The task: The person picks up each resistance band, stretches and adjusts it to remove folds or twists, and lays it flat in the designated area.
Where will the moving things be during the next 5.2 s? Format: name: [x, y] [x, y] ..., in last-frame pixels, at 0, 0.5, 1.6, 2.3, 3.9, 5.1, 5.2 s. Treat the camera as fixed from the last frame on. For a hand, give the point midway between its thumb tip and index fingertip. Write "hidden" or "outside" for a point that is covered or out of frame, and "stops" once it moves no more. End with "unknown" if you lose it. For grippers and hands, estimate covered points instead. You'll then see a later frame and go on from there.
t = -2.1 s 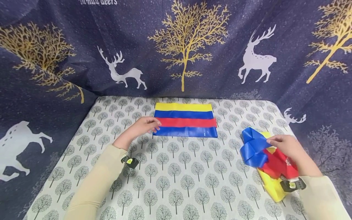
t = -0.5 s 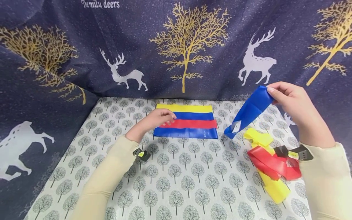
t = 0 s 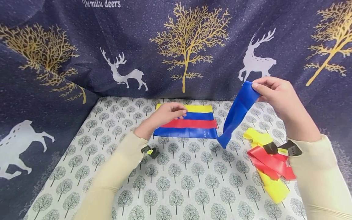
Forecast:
blue resistance band: [237, 113] [225, 112] [210, 119] [204, 122] [202, 123] [187, 127] [187, 128]
left hand: [186, 112] [201, 108] [207, 110] [199, 106] [201, 96] [155, 105] [154, 107]
right hand: [252, 85] [236, 86] [217, 99] [205, 114] unknown

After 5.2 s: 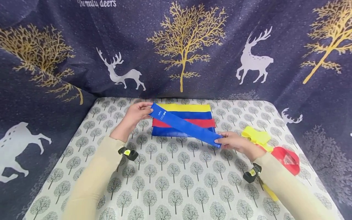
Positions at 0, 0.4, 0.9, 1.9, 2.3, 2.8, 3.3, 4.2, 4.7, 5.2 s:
blue resistance band: [185, 127] [187, 129] [188, 131] [186, 137] [185, 141] stops
left hand: [151, 107] [149, 117] [151, 128] [150, 137] [149, 139] [149, 141] [150, 141] [150, 141] [150, 141] [150, 138]
right hand: [213, 142] [217, 136] [223, 136] [220, 140] [218, 143] [216, 145] [216, 145] [216, 144] stops

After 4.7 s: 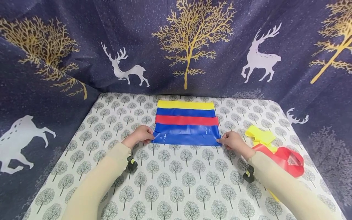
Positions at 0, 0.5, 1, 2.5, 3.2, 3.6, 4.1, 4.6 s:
red resistance band: [281, 159] [281, 159] [281, 159] [281, 159] [278, 166] [284, 163] [281, 158] [283, 154]
left hand: [152, 138] [153, 135] [157, 123] [181, 127] [184, 128] [183, 124] [196, 123] [209, 123]
right hand: [220, 143] [221, 141] [243, 126] [267, 145] [265, 148] [268, 144] [274, 136] [277, 127]

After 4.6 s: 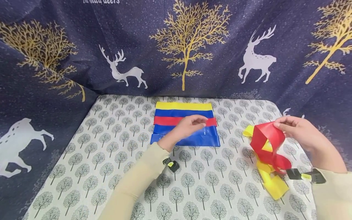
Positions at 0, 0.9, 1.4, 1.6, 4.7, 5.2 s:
red resistance band: [270, 147] [263, 126] [255, 126] [254, 127] [211, 127] [209, 126]
left hand: [207, 123] [226, 124] [240, 131] [243, 133] [211, 88] [207, 87]
right hand: [273, 127] [282, 104] [284, 96] [276, 96] unknown

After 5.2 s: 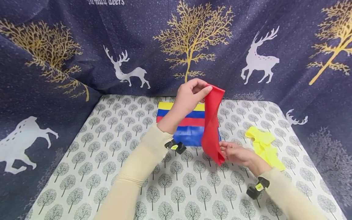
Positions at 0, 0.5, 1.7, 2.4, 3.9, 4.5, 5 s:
red resistance band: [212, 125] [213, 119] [202, 113] [201, 116] [196, 132] [190, 145] [190, 149]
left hand: [210, 87] [210, 85] [181, 79] [172, 87] [155, 130] [151, 142] [151, 147]

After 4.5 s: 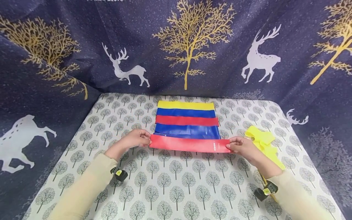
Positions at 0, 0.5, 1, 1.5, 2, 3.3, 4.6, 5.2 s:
red resistance band: [190, 145] [189, 149] [187, 152] stops
left hand: [150, 142] [151, 147] [151, 150] [151, 150] [151, 149] [150, 149] [150, 133] [159, 130]
right hand: [226, 146] [225, 150] [223, 154] [222, 155] [222, 154] [222, 155] [243, 136] [263, 137]

